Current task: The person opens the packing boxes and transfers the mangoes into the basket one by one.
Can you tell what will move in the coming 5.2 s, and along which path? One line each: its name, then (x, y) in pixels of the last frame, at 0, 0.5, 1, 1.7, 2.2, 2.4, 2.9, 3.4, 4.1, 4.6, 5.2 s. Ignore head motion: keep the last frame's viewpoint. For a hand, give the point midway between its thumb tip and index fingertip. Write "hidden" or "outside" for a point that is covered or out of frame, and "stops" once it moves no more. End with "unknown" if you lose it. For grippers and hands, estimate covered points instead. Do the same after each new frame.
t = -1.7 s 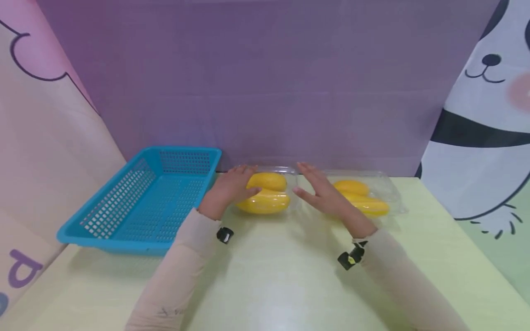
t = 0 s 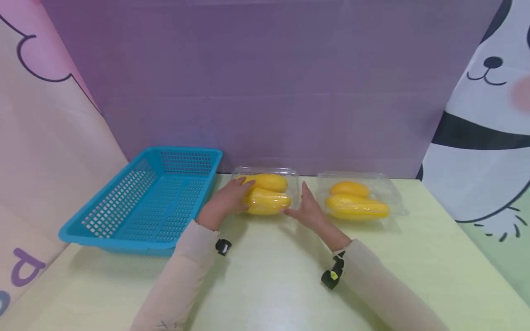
left hand: (252, 194) (251, 195) (252, 190) (253, 190) (254, 191) (254, 190) (254, 191) (255, 191) (262, 193) (288, 197) (294, 196)

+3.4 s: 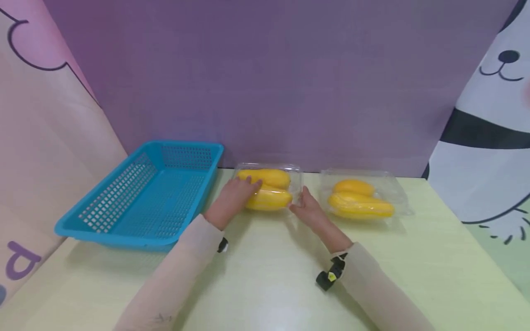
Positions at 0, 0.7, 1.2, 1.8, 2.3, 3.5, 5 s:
left hand: (256, 187) (263, 189) (289, 194) (295, 193) (297, 193) (292, 187) (277, 153)

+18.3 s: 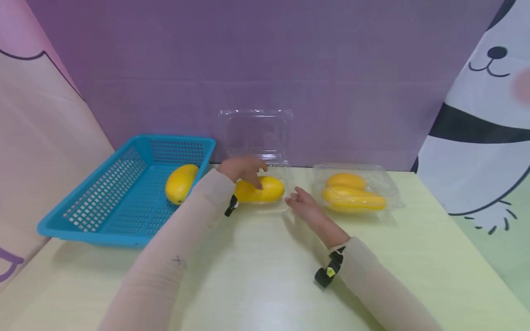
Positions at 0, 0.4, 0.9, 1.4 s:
left hand: (267, 180) (265, 185) (267, 191) (268, 190)

